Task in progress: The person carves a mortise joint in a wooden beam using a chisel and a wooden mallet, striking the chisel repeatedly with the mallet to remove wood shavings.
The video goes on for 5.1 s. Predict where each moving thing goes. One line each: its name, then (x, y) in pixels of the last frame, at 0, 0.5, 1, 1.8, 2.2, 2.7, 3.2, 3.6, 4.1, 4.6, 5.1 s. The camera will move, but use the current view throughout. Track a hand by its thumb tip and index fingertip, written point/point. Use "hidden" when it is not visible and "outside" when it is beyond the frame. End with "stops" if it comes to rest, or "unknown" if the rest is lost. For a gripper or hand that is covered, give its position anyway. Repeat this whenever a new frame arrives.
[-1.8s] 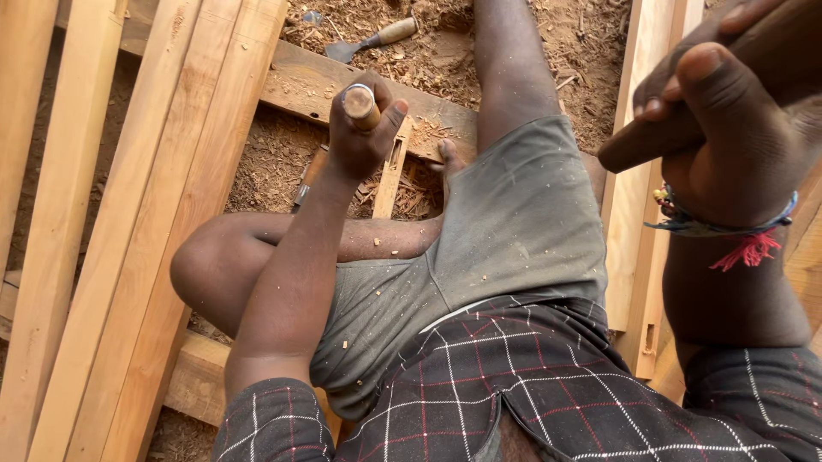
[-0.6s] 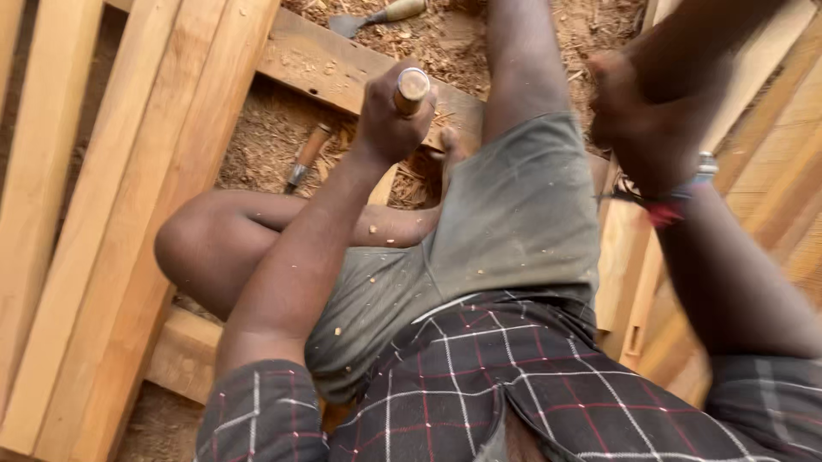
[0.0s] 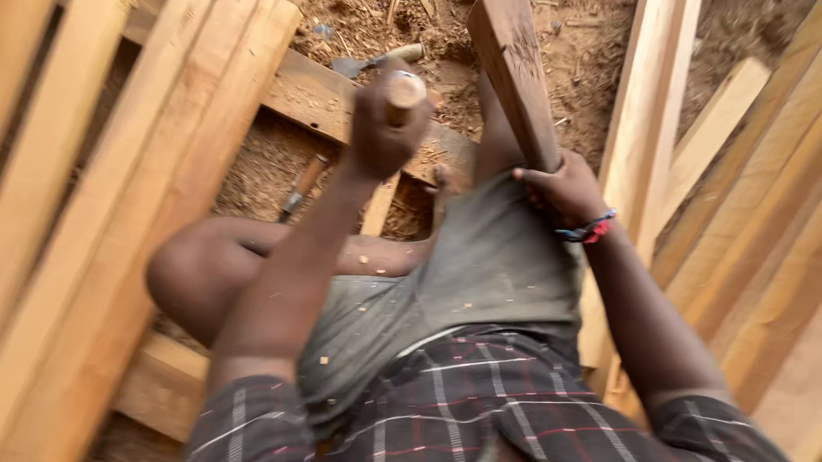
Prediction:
wooden mallet: (518, 80) (527, 78) (538, 88) (544, 107) (551, 92) (537, 82) (553, 56) (545, 58) (530, 47) (510, 70) (510, 67)
wide chisel with blue tape: (402, 103) (397, 96) (368, 85) (354, 73) stops
narrow chisel with metal-ringed handle: (303, 187) (303, 187) (303, 187) (303, 187) (303, 187) (303, 187) (303, 187) (309, 168) (316, 143) (380, 160) (381, 152)
wooden beam with mortise slot: (380, 205) (380, 205) (380, 205) (390, 167) (392, 169) (403, 170) (388, 179) stops
left hand: (420, 79)/(410, 82) (385, 119)/(395, 83) (376, 131)/(357, 81) (240, 235)/(190, 220) (210, 267)/(170, 255) (163, 322)/(131, 318) (92, 257)/(72, 248) (305, 137)/(292, 137) (309, 179)/(311, 166) (384, 195)/(382, 174) (393, 184)/(382, 163)
right hand: (516, 171)/(529, 175) (519, 134)/(523, 145) (527, 130)/(531, 143) (525, 134)/(536, 151) (533, 130)/(530, 137) (526, 129)/(528, 139) (548, 136)/(559, 136) (529, 119)/(537, 127) (513, 124)/(522, 126) (504, 140)/(517, 138) (505, 139)/(518, 138)

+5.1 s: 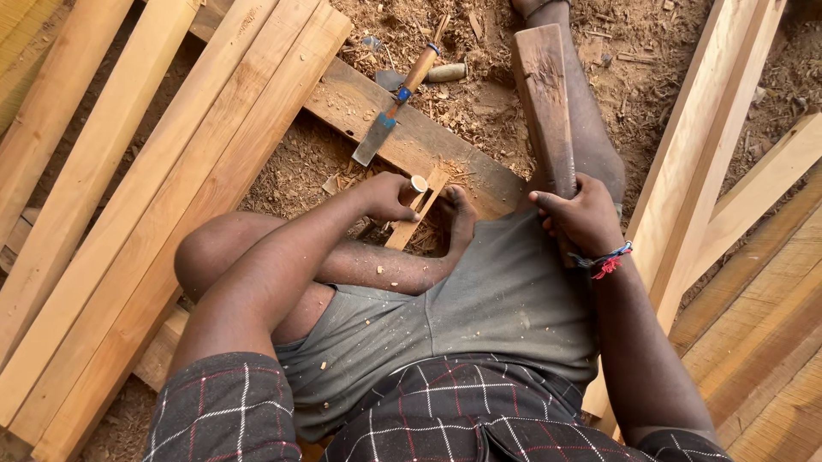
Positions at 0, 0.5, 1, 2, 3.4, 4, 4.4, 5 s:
wooden mallet: (548, 128) (546, 130) (537, 135) (533, 219) (560, 219) (567, 165) (537, 168) (531, 160)
narrow chisel with metal-ringed handle: (412, 191) (427, 180) (403, 152) (393, 108) (374, 126) (418, 147) stops
left hand: (420, 219)/(413, 197) (423, 199)/(419, 180) (427, 155)/(417, 150) (401, 113)/(396, 94) (413, 135)/(402, 141) (445, 156)/(432, 167) (446, 157)/(432, 165) (440, 155)/(430, 162)
right hand: (534, 196)/(548, 196) (533, 193)/(547, 194) (520, 193)/(532, 192) (438, 223)/(437, 189) (467, 209)/(477, 182) (541, 217)/(538, 201) (528, 209)/(521, 197) (520, 211)/(516, 200)

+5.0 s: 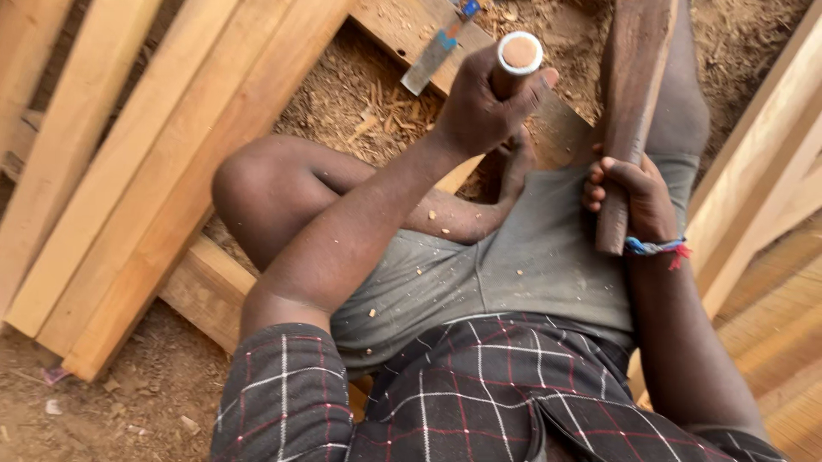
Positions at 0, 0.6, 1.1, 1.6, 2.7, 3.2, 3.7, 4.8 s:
wooden mallet: (636, 103) (662, 96) outside (699, 97) (747, 110) outside outside (630, 22)
narrow chisel with metal-ringed handle: (514, 67) (552, 98) (543, 91) (502, 77) (466, 64) (505, 90) (504, 60) (526, 91)
left hand: (550, 81)/(532, 90) (570, 108)/(568, 108) (574, 104)/(556, 105) (547, 87)/(529, 102) (507, 50)/(495, 70) (548, 98)/(525, 101) (545, 70)/(528, 78) (551, 102)/(536, 98)
right hand: (609, 163)/(602, 149) (612, 178)/(622, 144) outside (639, 186)/(653, 173) (660, 182)/(682, 159) (807, 113)/outside outside (726, 114)/(750, 102)

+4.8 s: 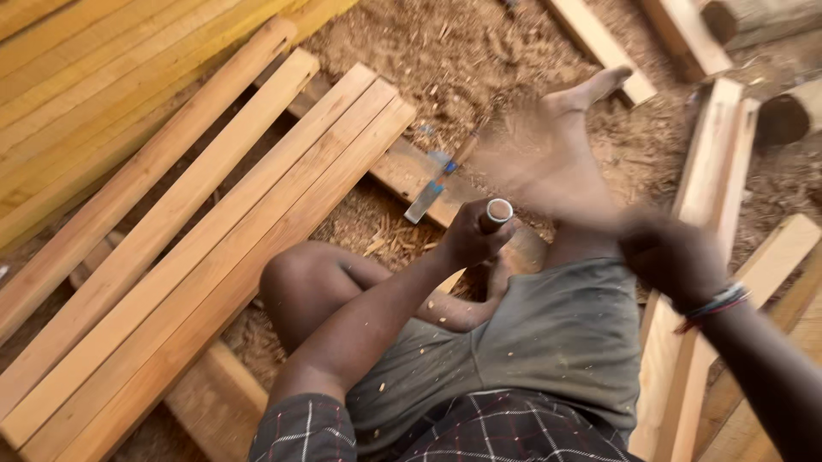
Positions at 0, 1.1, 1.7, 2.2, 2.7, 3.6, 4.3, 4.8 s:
wooden mallet: (552, 180) outside (800, 175) (608, 195) (613, 220) (603, 220) (616, 219) (757, 264)
narrow chisel with metal-ringed handle: (495, 218) (489, 222) (484, 233) (470, 209) (489, 223) (488, 218) (505, 225) (543, 225)
left hand: (512, 225)/(502, 223) (511, 225)/(504, 226) (505, 236)/(497, 238) (503, 209)/(485, 215) (517, 220)/(502, 224) (516, 216)/(499, 223) (528, 222)/(512, 228) (551, 227)/(545, 226)
right hand: (626, 231)/(637, 223) (804, 163)/(800, 162) (797, 184)/(790, 184) (593, 290)/(611, 282) (597, 276)/(600, 283) (594, 275)/(599, 282) (596, 279)/(602, 281) (729, 244)/(736, 244)

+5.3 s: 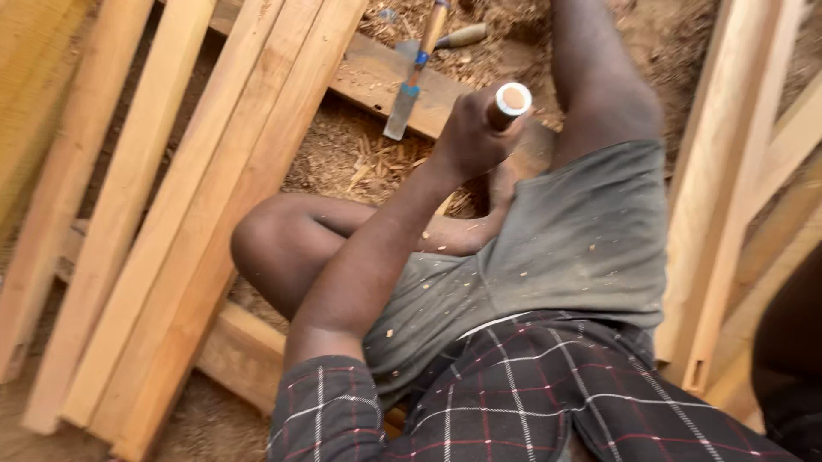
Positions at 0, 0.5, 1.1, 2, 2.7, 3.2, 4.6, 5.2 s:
wooden mallet: outside outside outside (506, 131) (634, 68) (652, 78) outside (542, 32)
narrow chisel with metal-ringed handle: (506, 109) (492, 124) (466, 137) hidden (435, 86) (406, 83) (465, 109) (457, 125)
left hand: (529, 113)/(520, 103) (519, 125)/(509, 123) (494, 132)/(481, 139) (502, 144)/(498, 138) (472, 87)/(459, 94) (447, 75)/(432, 89) (494, 109)/(480, 121) (487, 128)/(478, 125)
right hand: (785, 72)/(797, 90) (816, 62)/outside (728, 68)/(743, 81) (633, 136)/(639, 124) (623, 163)/(640, 166) (635, 156)/(643, 157) outside (606, 70)/(626, 81)

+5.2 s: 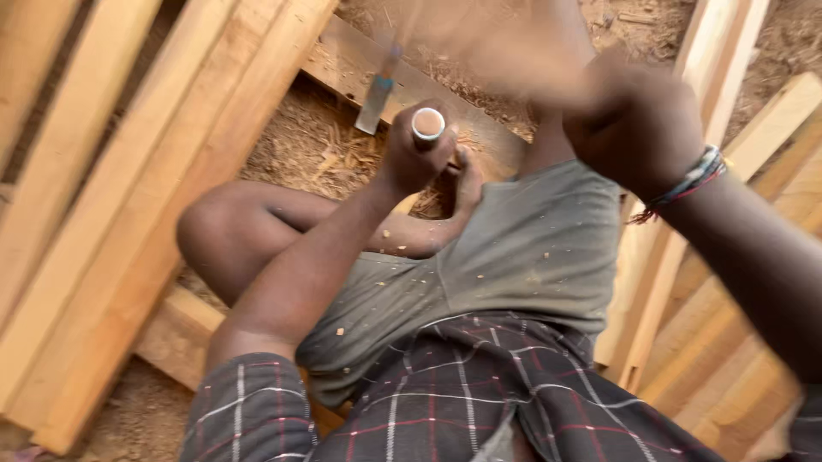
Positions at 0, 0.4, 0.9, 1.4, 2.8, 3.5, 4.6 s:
wooden mallet: (514, 51) (592, 80) (568, 73) (603, 167) (543, 102) (714, 109) (476, 122)
narrow chisel with metal-ringed handle: (426, 130) (434, 133) (412, 135) (382, 106) (483, 142) (429, 143) (422, 157)
left hand: (455, 136)/(447, 132) (456, 136)/(450, 132) (448, 126)/(426, 133) (429, 93)/(406, 101) (493, 141)/(498, 135) (453, 132)/(440, 139) (458, 140)/(444, 142)
right hand: (568, 97)/(586, 109) (563, 141)/(597, 116) (562, 185)/(581, 168) (587, 219)/(598, 223) (633, 151)/(654, 148) (627, 121)/(656, 112) (570, 172)/(586, 151)

